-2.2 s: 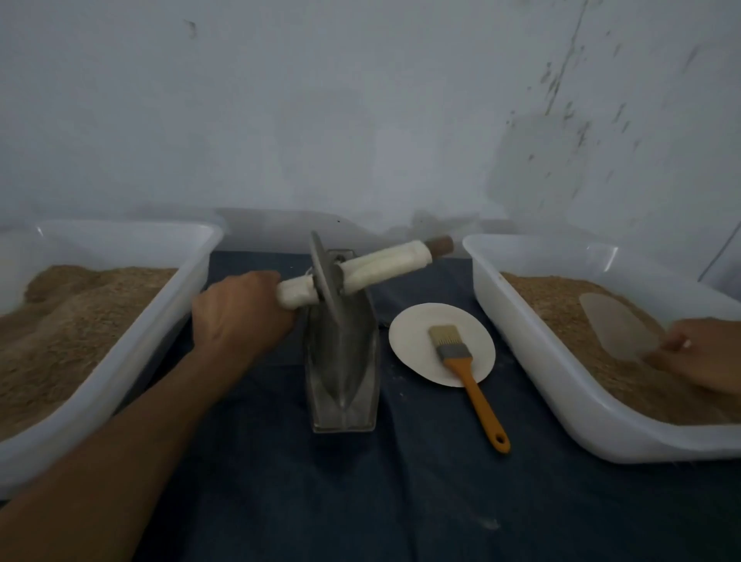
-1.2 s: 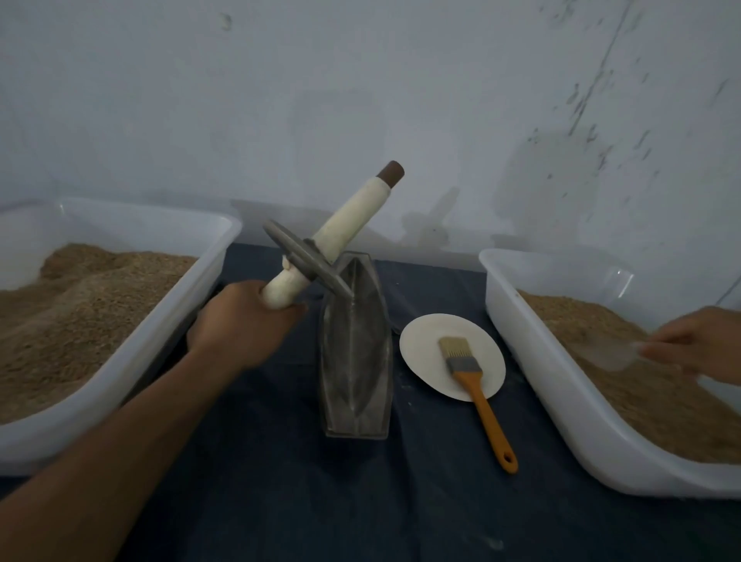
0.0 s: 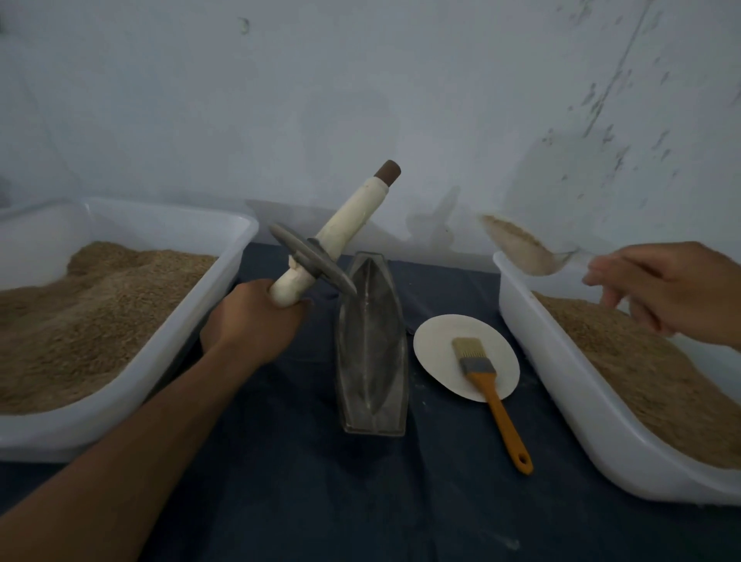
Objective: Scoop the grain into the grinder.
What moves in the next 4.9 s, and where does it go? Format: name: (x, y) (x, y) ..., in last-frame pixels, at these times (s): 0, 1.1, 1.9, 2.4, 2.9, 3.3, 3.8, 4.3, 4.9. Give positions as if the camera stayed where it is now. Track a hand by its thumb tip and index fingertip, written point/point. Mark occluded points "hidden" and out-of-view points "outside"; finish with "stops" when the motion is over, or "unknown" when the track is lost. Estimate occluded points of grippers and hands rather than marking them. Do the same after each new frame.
metal grinding wheel with white-wrapped handle: (314, 258) (315, 264) (318, 266) (318, 269) (319, 270) (313, 266) (311, 265) (317, 268) (325, 275)
translucent plastic scoop: (530, 249) (413, 289) (630, 354) (573, 324) (572, 264) (512, 253) (411, 315) (422, 304) (625, 295)
right hand: (605, 251)/(587, 274) (429, 276)/(469, 267) (695, 261)/(713, 291) (563, 313)/(595, 352) (619, 270)/(618, 315) (598, 238)/(582, 274) (447, 288)/(472, 308) (450, 289)/(512, 302) (664, 302)/(682, 350)

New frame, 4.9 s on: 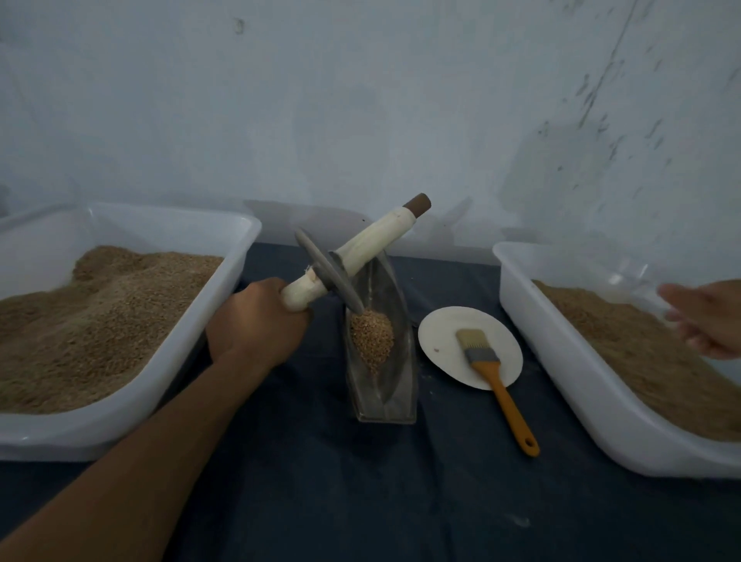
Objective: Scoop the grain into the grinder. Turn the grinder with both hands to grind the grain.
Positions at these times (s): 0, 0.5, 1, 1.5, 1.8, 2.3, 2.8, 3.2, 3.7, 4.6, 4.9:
metal grinding wheel with white-wrapped handle: (330, 271) (354, 287) (357, 297) (362, 296) (363, 291) (371, 306) (368, 307) (383, 310) (387, 317) (375, 316) (377, 316)
translucent plastic scoop: (623, 282) (620, 333) stops
left hand: (307, 302)/(288, 308) (310, 308)/(301, 308) (308, 308)/(302, 305) (308, 302)/(304, 300) (309, 292)/(307, 288) (319, 309)/(320, 295) (335, 316)/(334, 294) (344, 317)/(344, 300) (335, 332)/(342, 298) (328, 318)/(340, 291) (330, 317)/(341, 293)
right hand: (661, 286)/(680, 333) (656, 339)/(694, 357) (438, 351)/(435, 354) (384, 375)/(378, 381) (410, 339)/(415, 335) (419, 326)/(421, 304) (406, 314)/(400, 300) (415, 315)/(411, 294) (422, 332)/(430, 317) (409, 331)/(418, 328) (414, 326)/(425, 329)

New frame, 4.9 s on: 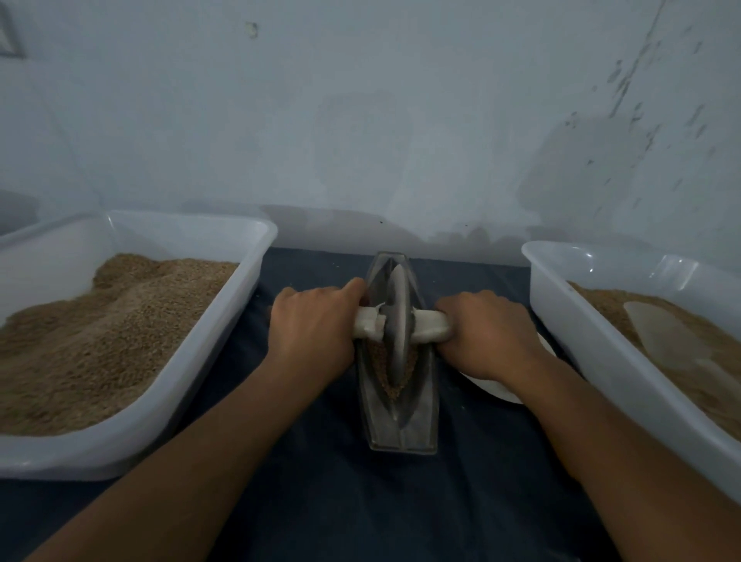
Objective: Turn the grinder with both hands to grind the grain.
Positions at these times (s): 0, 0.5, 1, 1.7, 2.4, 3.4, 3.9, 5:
metal grinding wheel with white-wrapped handle: (399, 323) (403, 326) (397, 290) (400, 324) (402, 297) (404, 332) (401, 299) (402, 338)
left hand: (349, 325)/(360, 299) (351, 333)/(346, 306) (342, 288)/(344, 272) (337, 331)/(343, 309) (347, 289)/(351, 278) (347, 343)/(347, 322) (348, 297)/(350, 285) (339, 351)/(339, 327)
right hand: (439, 333)/(452, 337) (438, 336)/(446, 319) (435, 309)/(433, 288) (443, 336)/(448, 323) (436, 314)/(438, 294) (448, 347)/(456, 332) (435, 313)/(437, 296) (452, 354)/(452, 341)

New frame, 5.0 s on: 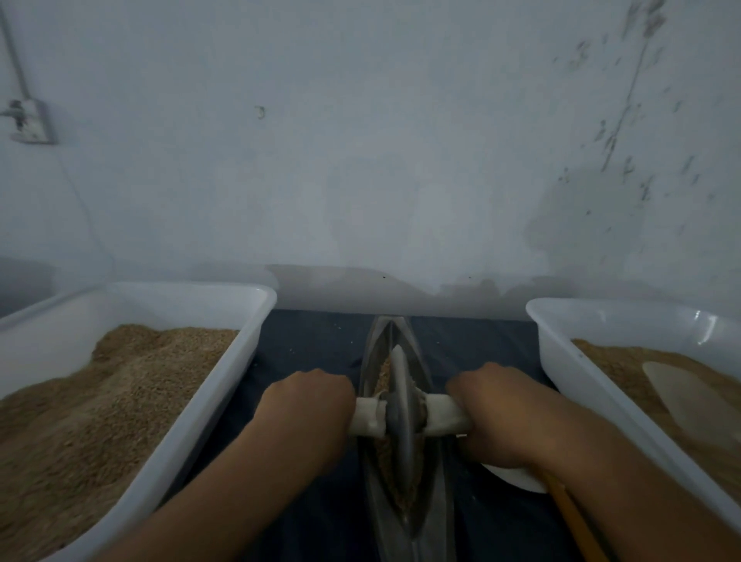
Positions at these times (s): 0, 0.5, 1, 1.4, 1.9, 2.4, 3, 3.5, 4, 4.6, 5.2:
metal grinding wheel with white-wrapped handle: (403, 415) (402, 371) (402, 386) (405, 419) (399, 370) (399, 371) (403, 408) (396, 356) (403, 388) (402, 393) (400, 359)
left hand: (335, 431)/(336, 403) (351, 368)/(354, 349) (347, 405)/(348, 372) (334, 426)/(331, 422) (351, 377)/(352, 356) (346, 377)/(349, 356) (341, 408)/(349, 383) (343, 352)/(350, 331) (353, 389)/(361, 355) (348, 396)/(358, 365) (352, 352)/(361, 333)
right hand: (458, 433)/(457, 418) (438, 385)/(442, 361) (444, 409)/(443, 382) (463, 440)/(458, 417) (442, 388)/(437, 357) (439, 382)/(436, 363) (449, 412)/(453, 395) (434, 377)/(423, 335) (443, 396)/(446, 373) (442, 400)/(445, 380) (437, 371)/(436, 347)

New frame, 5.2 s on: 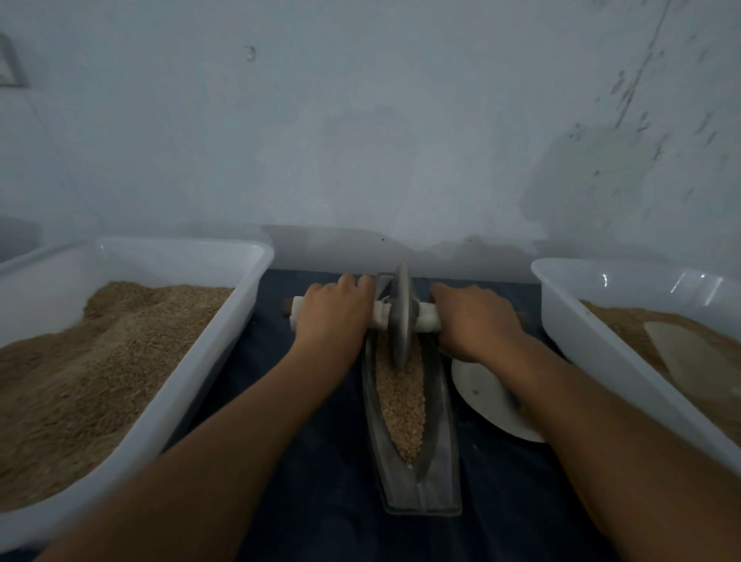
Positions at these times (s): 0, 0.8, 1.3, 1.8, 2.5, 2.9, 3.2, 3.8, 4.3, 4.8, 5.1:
metal grinding wheel with white-wrapped handle: (402, 316) (412, 361) (404, 314) (405, 341) (402, 345) (400, 313) (397, 332) (407, 362) (404, 319) (397, 337) (407, 368)
left hand: (354, 309)/(362, 290) (358, 355)/(367, 332) (358, 299)/(365, 283) (355, 336)/(362, 313) (349, 348)/(357, 324) (353, 302)/(359, 287) (345, 332)/(353, 315) (351, 368)/(358, 345) (355, 307)/(362, 294) (356, 344)/(360, 316) (358, 375)/(369, 335)
right hand: (439, 328)/(439, 304) (453, 370)/(459, 358) (437, 332)/(440, 308) (445, 353)/(451, 339) (443, 352)/(448, 338) (436, 335)/(434, 310) (439, 339)/(432, 324) (456, 371)/(449, 353) (438, 337)/(433, 307) (449, 332)/(442, 316) (466, 365)/(450, 342)

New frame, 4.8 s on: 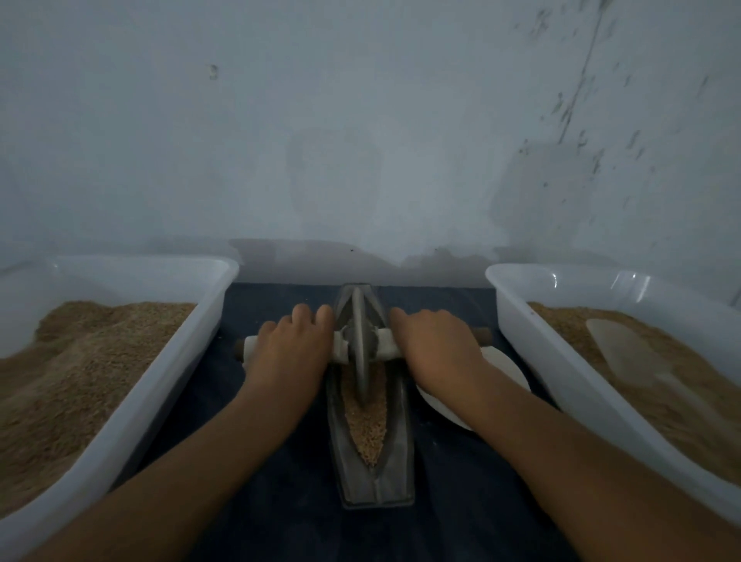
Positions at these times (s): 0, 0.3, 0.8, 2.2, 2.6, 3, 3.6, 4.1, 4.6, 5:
metal grinding wheel with white-wrapped handle: (360, 344) (369, 373) (367, 345) (372, 362) (363, 327) (368, 335) (374, 372) (365, 326) (368, 351) (363, 376)
left hand: (322, 353)/(324, 326) (322, 382)/(331, 343) (321, 337)/(325, 320) (325, 358)/(331, 334) (316, 323)/(323, 308) (322, 330)/(329, 312) (319, 369)/(331, 344) (317, 318)/(324, 301) (319, 355)/(327, 331) (312, 392)/(316, 366)
right hand: (409, 337)/(403, 322) (424, 367)/(409, 346) (404, 344)/(391, 316) (413, 362)/(412, 339) (400, 340)/(399, 312) (405, 349)/(407, 329) (409, 379)/(415, 364) (401, 343)/(395, 310) (409, 357)/(414, 340) (428, 386)/(422, 370)

